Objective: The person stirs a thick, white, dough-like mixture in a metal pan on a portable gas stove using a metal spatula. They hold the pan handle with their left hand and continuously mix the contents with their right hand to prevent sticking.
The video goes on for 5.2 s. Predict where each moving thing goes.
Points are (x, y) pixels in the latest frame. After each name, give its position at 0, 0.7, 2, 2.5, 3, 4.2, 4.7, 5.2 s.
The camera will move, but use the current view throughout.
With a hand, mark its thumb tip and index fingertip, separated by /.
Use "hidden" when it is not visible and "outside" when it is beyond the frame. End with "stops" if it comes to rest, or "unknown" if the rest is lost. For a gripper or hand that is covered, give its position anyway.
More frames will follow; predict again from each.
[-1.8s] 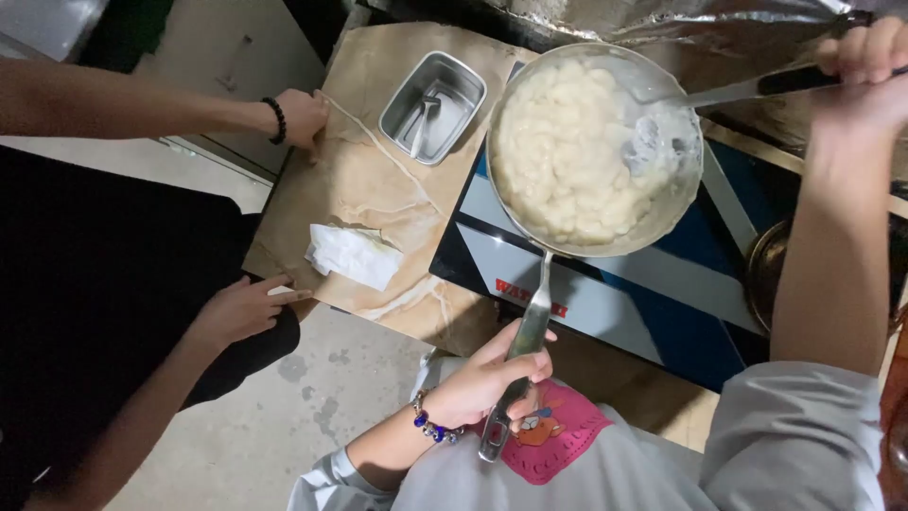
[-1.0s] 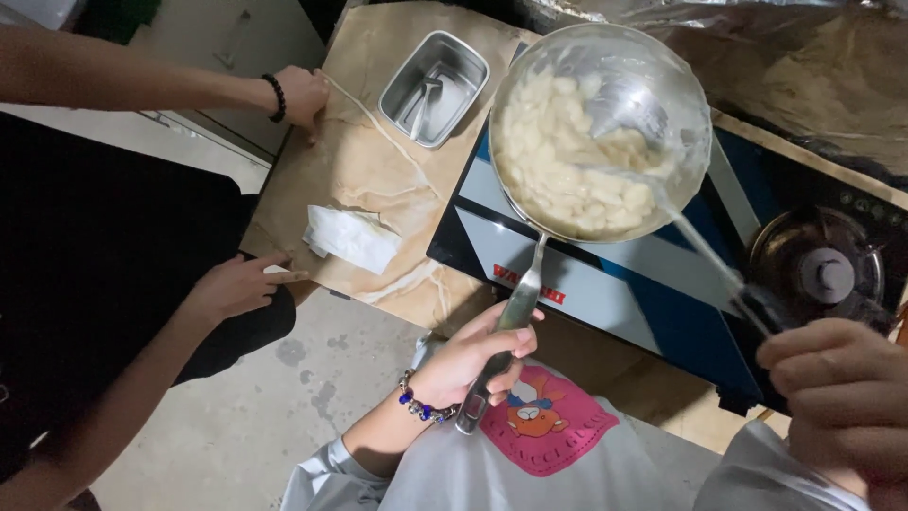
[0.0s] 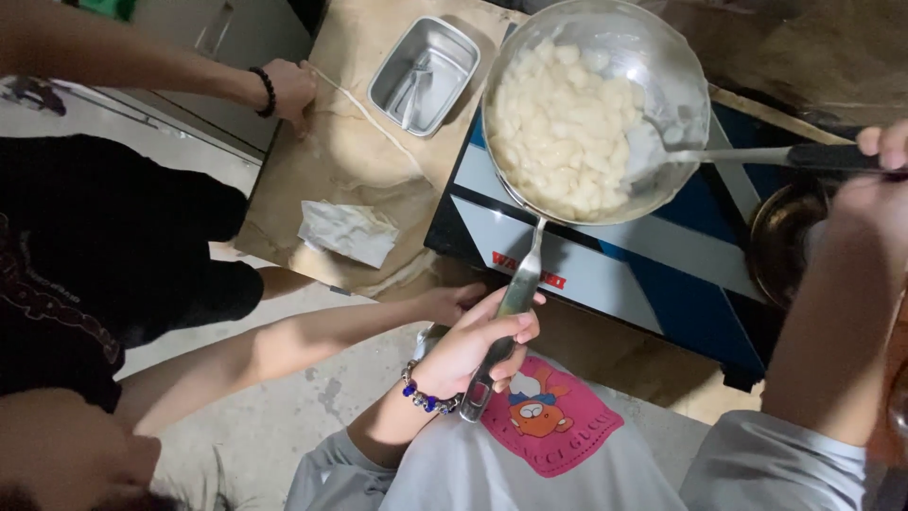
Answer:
metal spatula with black handle: (759, 156) (649, 196) hidden hidden outside (680, 187) (762, 55) (742, 76)
left hand: (530, 317)/(546, 301) (537, 314)/(554, 300) (518, 332)/(521, 286) (522, 328)/(527, 295) stops
right hand: outside (720, 305)/(693, 294) unknown

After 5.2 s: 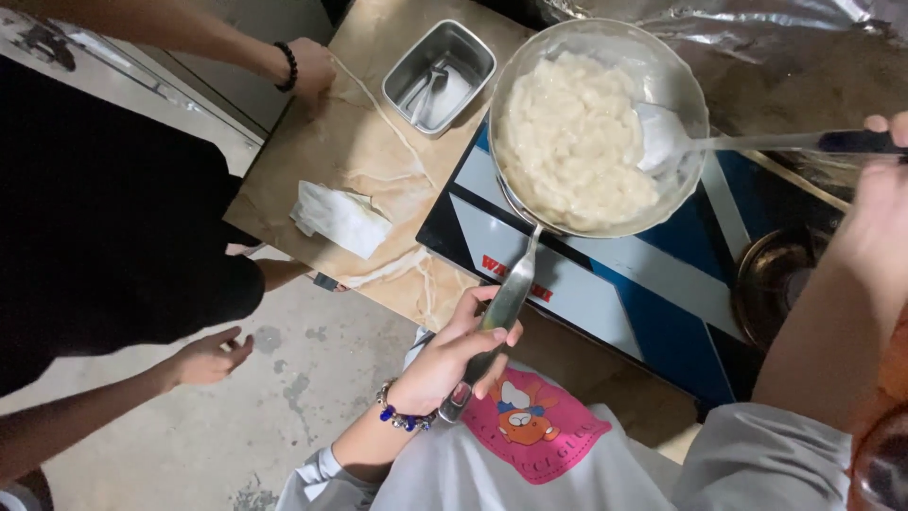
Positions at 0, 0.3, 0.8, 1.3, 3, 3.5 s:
metal spatula with black handle: (747, 118) (736, 128) (706, 230) (679, 271) (742, 40) (704, 23)

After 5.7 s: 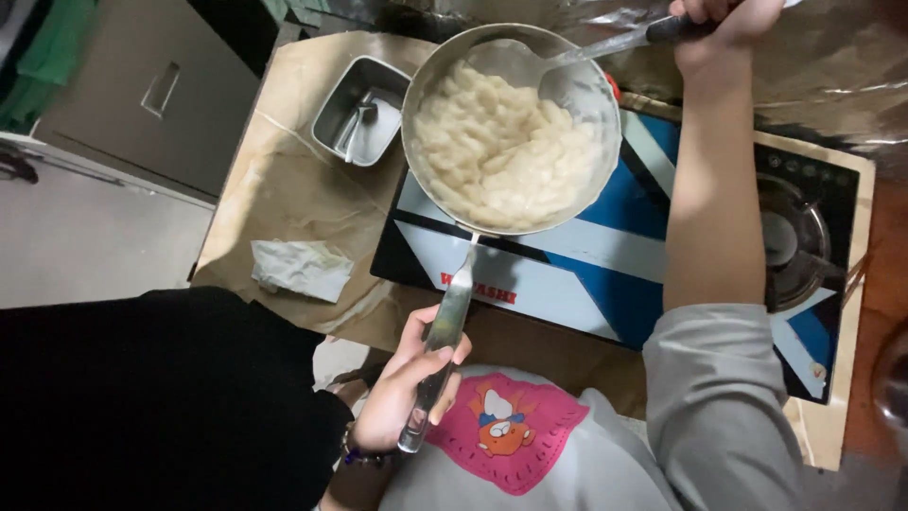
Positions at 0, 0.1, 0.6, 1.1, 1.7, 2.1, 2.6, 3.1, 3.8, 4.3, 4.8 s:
metal spatula with black handle: (617, 44) (612, 50) (618, 182) (612, 206) (668, 253) (707, 182) (624, 108) (655, 201) (690, 185) (651, 119) (708, 88)
left hand: (448, 351)/(454, 319) (448, 350)/(455, 320) (448, 351)/(455, 318) (449, 356)/(457, 319) (441, 356)/(455, 323) (444, 354)/(451, 325) (442, 354)/(450, 321) (435, 347)/(449, 313) (433, 353)/(445, 317) (456, 333)/(439, 316) (440, 347)/(426, 331)
right hand: outside/(730, 12) outside/(733, 17) (741, 229)/(752, 240) (661, 277)/(680, 276) (729, 333)/(735, 336) (879, 264)/(828, 275) (743, 98)/(719, 131) (800, 236)/(793, 252) (859, 235)/(804, 253) (737, 103)/(740, 140) (851, 84)/(846, 131)

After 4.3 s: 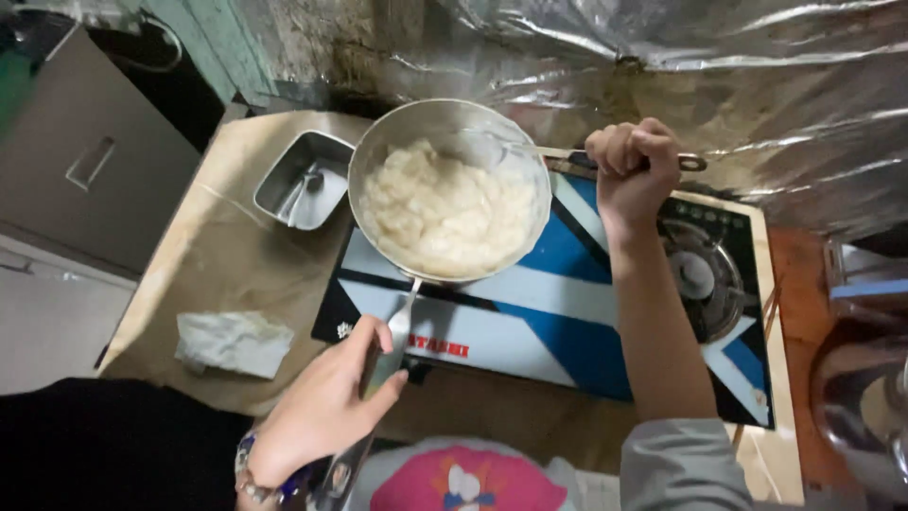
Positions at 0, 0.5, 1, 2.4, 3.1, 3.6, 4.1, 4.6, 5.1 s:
metal pan with long handle: (450, 192) (449, 184) (448, 183) (446, 185) (440, 186) (432, 182) (432, 182) (442, 181) (442, 182)
metal spatula with black handle: (565, 155) (607, 126) (511, 162) (575, 223) (594, 136) (593, 152) (595, 167) (605, 131) (499, 138)
left hand: (402, 375)/(383, 359) (385, 392)/(369, 375) (382, 387)/(400, 338) (380, 388)/(394, 357) (354, 382)/(368, 365) unknown
right hand: (631, 136)/(641, 168) (713, 115)/(720, 154) (603, 152)/(615, 177) (695, 248)/(690, 259) (692, 52)/(673, 113) (710, 97)/(697, 132) (712, 127)/(697, 169) (701, 93)/(702, 120) (594, 79)/(610, 118)

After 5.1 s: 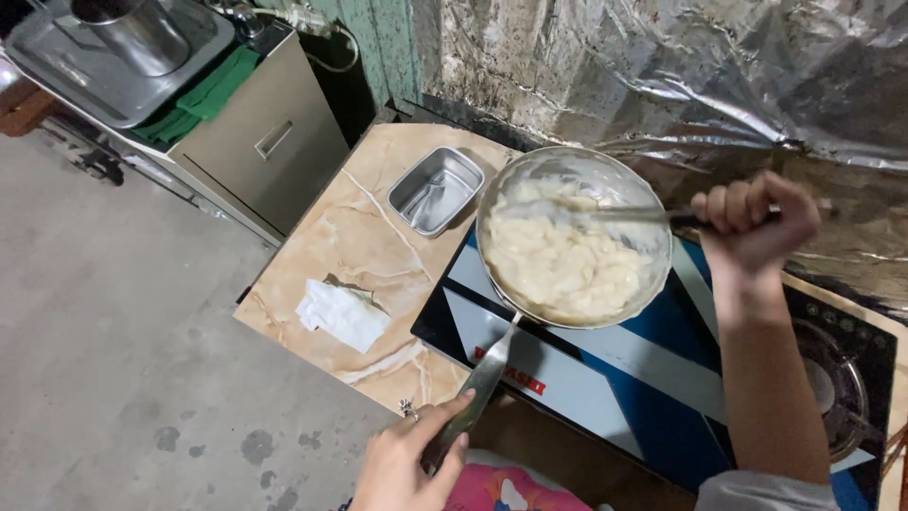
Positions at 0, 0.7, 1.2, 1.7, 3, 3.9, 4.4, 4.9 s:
metal spatula with black handle: (645, 214) (627, 338) (741, 234) (669, 179) (734, 250) (636, 213) (641, 319) (710, 223)
right hand: (765, 186)/(771, 225) (639, 419)/(670, 435) (903, 282)/(858, 296) (768, 133)/(778, 167) (879, 272)/(852, 312) (734, 207)/(747, 224) (687, 412)/(721, 409) (795, 264)/(802, 254)

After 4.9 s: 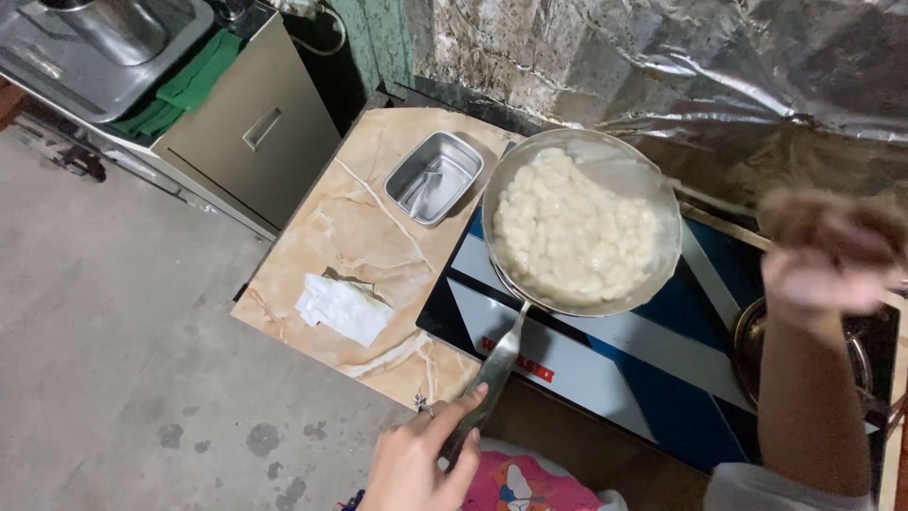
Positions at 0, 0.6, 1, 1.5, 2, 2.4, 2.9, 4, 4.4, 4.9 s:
metal pan with long handle: (582, 223) (584, 227) (582, 222) (584, 223) (580, 222) (581, 222) (583, 222) (569, 217) (558, 210) (545, 205)
metal spatula with black handle: (731, 209) (682, 179) (706, 314) (638, 271) (736, 229) (681, 199) (663, 312) (710, 287) (629, 246) (594, 337)
left hand: (472, 432)/(485, 387) (471, 432)/(484, 388) (472, 434)/(483, 389) (471, 435)/(484, 389) (471, 436)/(484, 389) (472, 433)/(485, 393) (472, 435)/(484, 395) (479, 453)/(478, 399) (468, 435)/(469, 412) (277, 326)/(285, 328)
right hand: (820, 250)/(829, 240) (790, 118)/(803, 161) (810, 366)/(829, 374) (643, 338)/(646, 351) (856, 198)/(821, 226) (793, 138)/(777, 178) (756, 433)/(750, 423) (865, 276)/(819, 304) (728, 252)/(692, 296) (573, 495)/outside

